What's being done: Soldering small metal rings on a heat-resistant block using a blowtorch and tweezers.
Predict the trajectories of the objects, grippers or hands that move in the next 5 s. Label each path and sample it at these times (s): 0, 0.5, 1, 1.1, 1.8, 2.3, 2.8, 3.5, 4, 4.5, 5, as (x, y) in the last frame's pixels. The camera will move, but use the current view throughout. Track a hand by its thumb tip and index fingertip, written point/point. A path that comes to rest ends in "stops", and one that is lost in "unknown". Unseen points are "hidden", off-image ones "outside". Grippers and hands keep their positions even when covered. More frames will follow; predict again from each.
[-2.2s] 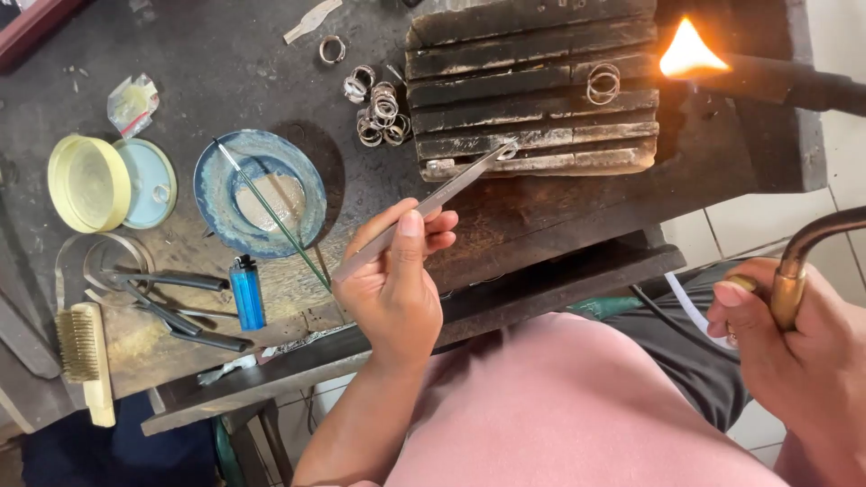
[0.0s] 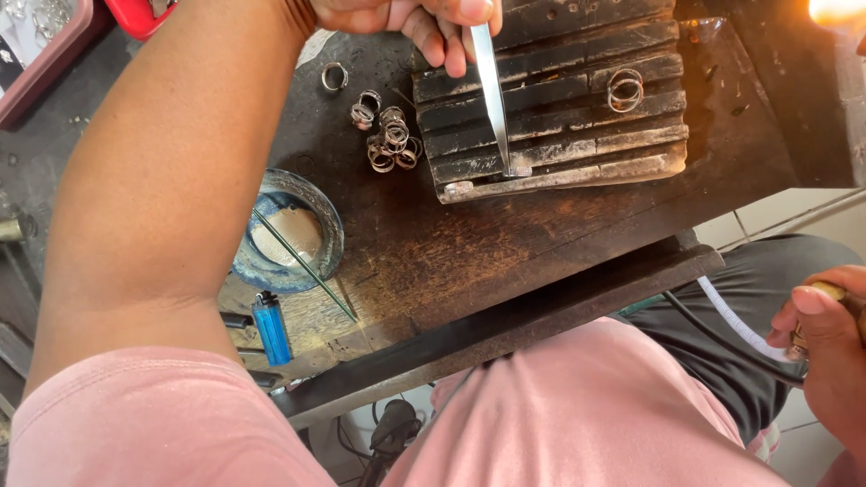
metal tweezers: (484, 54) (452, 67) (413, 82) (405, 85) (421, 90) (423, 98) (399, 214) (408, 194) (404, 193) (358, 205) (444, 266)
gooseneck blowtorch: (850, 304) (844, 305) outside (862, 267) outside outside (849, 265) (858, 280) (844, 270) (818, 253) (823, 172)
right hand: (804, 287)/(789, 319) (799, 288)/(784, 326) (792, 296)/(775, 329) (780, 293)/(765, 326) (790, 307)/(774, 339) (790, 311)/(774, 348) (761, 315)/(752, 345) (766, 321)/(758, 346) (758, 318)/(753, 334) (739, 312)/(737, 335) (726, 309)/(729, 317)

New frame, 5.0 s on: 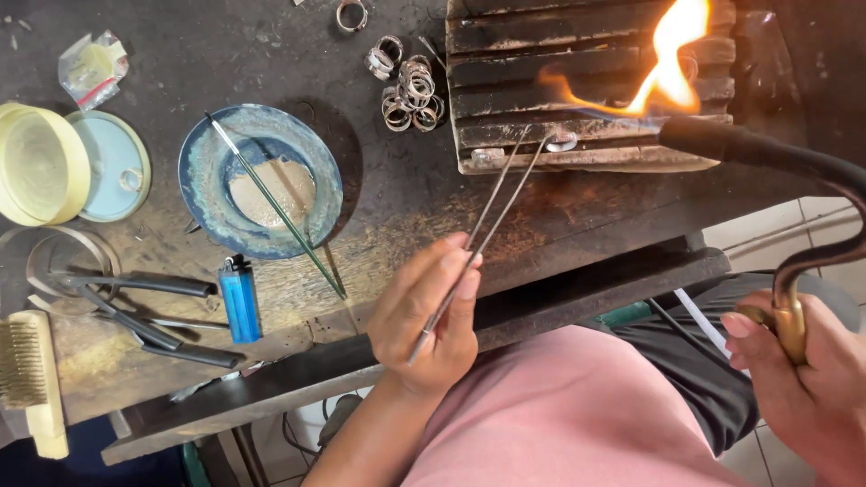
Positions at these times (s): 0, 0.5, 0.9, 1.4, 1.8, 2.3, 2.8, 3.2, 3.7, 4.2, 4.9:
metal tweezers: (476, 246) (479, 240) (482, 239) (483, 240) (486, 240) (506, 240) (497, 239) (491, 237) (495, 238) (488, 234) (500, 237)
gooseneck blowtorch: (850, 189) (818, 233) (827, 233) (850, 220) (835, 267) (825, 263) (828, 264) (848, 230) (859, 230) (862, 286) outside
left hand: (469, 273)/(459, 258) (477, 273)/(464, 256) (479, 273)/(467, 256) (481, 271)/(469, 254) (483, 273)/(472, 256) (503, 270)/(496, 252) (496, 270)/(485, 252) (489, 270)/(476, 250) (493, 268)/(484, 249) (483, 270)/(473, 248) (497, 267)/(492, 249)
right hand: (739, 320)/(737, 328) (728, 336)/(732, 331) (725, 335)/(731, 327) (733, 327)/(733, 336) (750, 318)/(744, 340) (740, 318)/(735, 340) (736, 320)/(732, 342) (754, 341)/(758, 337) (760, 345)/(766, 333) (794, 338)/(797, 330) (779, 348)/(785, 334)

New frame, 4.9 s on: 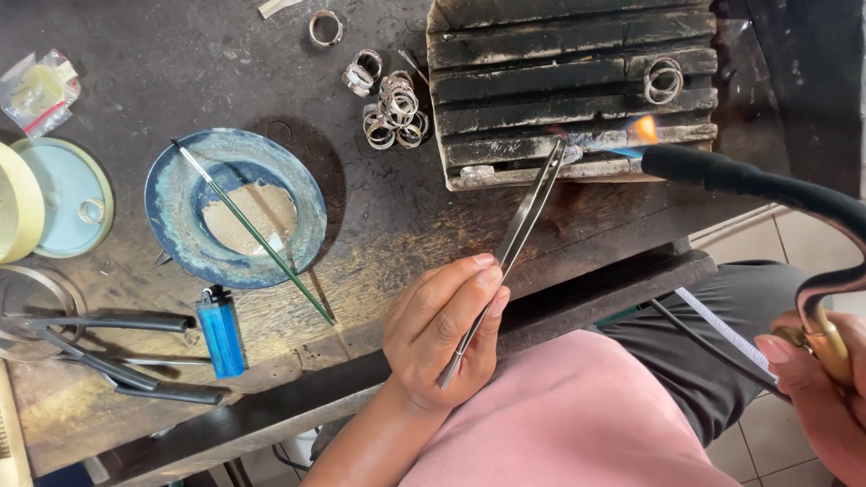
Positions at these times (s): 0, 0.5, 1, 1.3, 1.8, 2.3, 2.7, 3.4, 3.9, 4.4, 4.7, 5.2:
metal tweezers: (502, 264) (507, 271) (502, 270) (505, 279) (508, 289) (511, 286) (511, 287) (522, 309) (520, 310) (532, 307) stops
gooseneck blowtorch: (850, 223) (822, 240) (845, 245) (845, 253) (808, 264) (812, 256) (834, 245) (844, 231) (835, 226) (814, 236) (825, 237) (836, 236)
left hand: (500, 294)/(495, 277) (503, 301)/(498, 284) (496, 302)/(491, 285) (498, 309)/(492, 296) (503, 318)/(497, 306) (506, 313)/(504, 303) (507, 314)/(503, 303) (514, 336)/(506, 319) (519, 335)/(512, 324) (533, 336)/(526, 325) stops
right hand: (771, 347)/(775, 332) (756, 351)/(757, 345) (754, 355)/(756, 344) (737, 359)/(736, 357) (700, 354)/(696, 363) (705, 351)/(701, 351) (707, 351)/(713, 350) (717, 347)/(717, 342) (732, 346)/(738, 339) (724, 349)/(729, 340) stops

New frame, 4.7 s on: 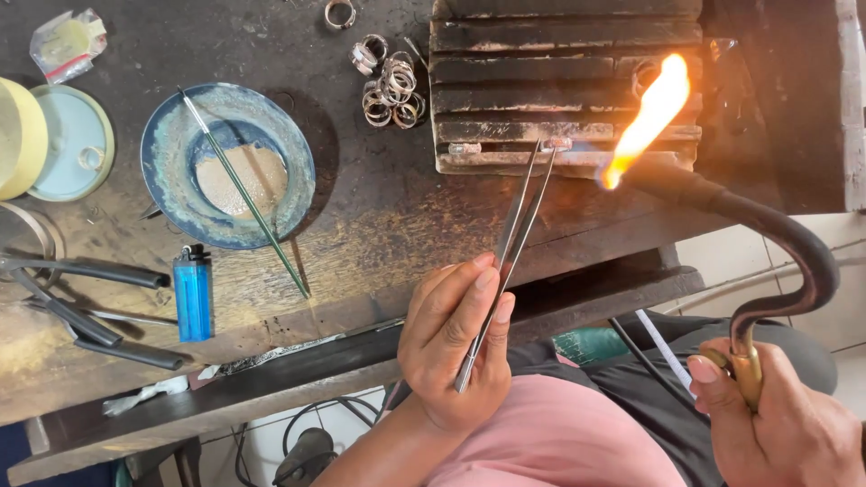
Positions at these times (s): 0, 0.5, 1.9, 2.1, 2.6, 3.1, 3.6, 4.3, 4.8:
gooseneck blowtorch: (809, 249) (819, 246) (830, 254) (846, 242) (841, 253) (838, 254) (836, 255) (843, 256) (850, 254)
right hand: (710, 364)/(712, 360) (709, 359)/(711, 356) (714, 364)/(717, 362) (724, 366)/(720, 368) (723, 370)/(726, 372) stops

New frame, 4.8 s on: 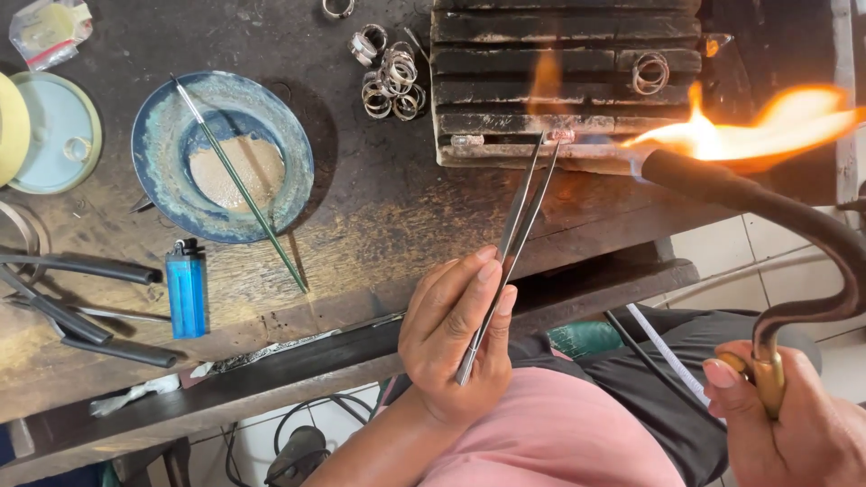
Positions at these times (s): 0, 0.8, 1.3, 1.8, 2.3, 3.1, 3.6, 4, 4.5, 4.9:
gooseneck blowtorch: (842, 246) (858, 235) (858, 229) (852, 229) (846, 232) (822, 305) stops

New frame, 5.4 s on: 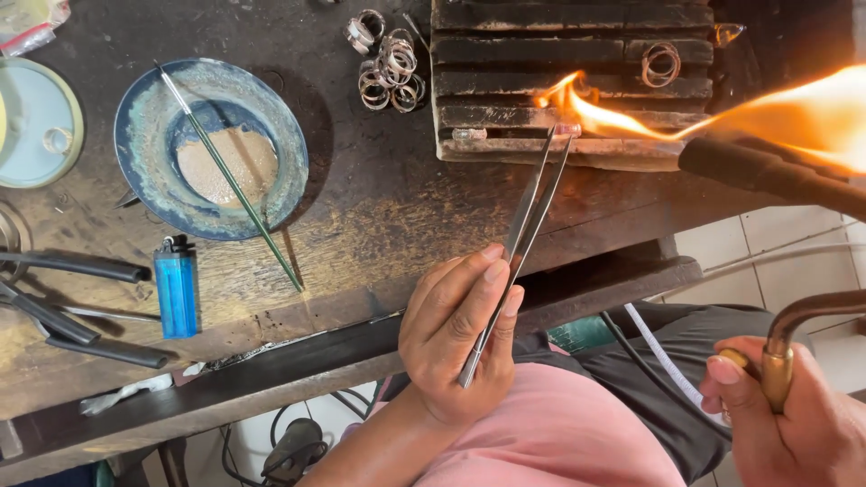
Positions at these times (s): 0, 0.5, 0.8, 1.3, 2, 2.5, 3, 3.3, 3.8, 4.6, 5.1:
gooseneck blowtorch: (832, 303) (832, 304) (848, 295) (862, 237) (855, 239) (850, 245) (856, 243) (847, 242) stops

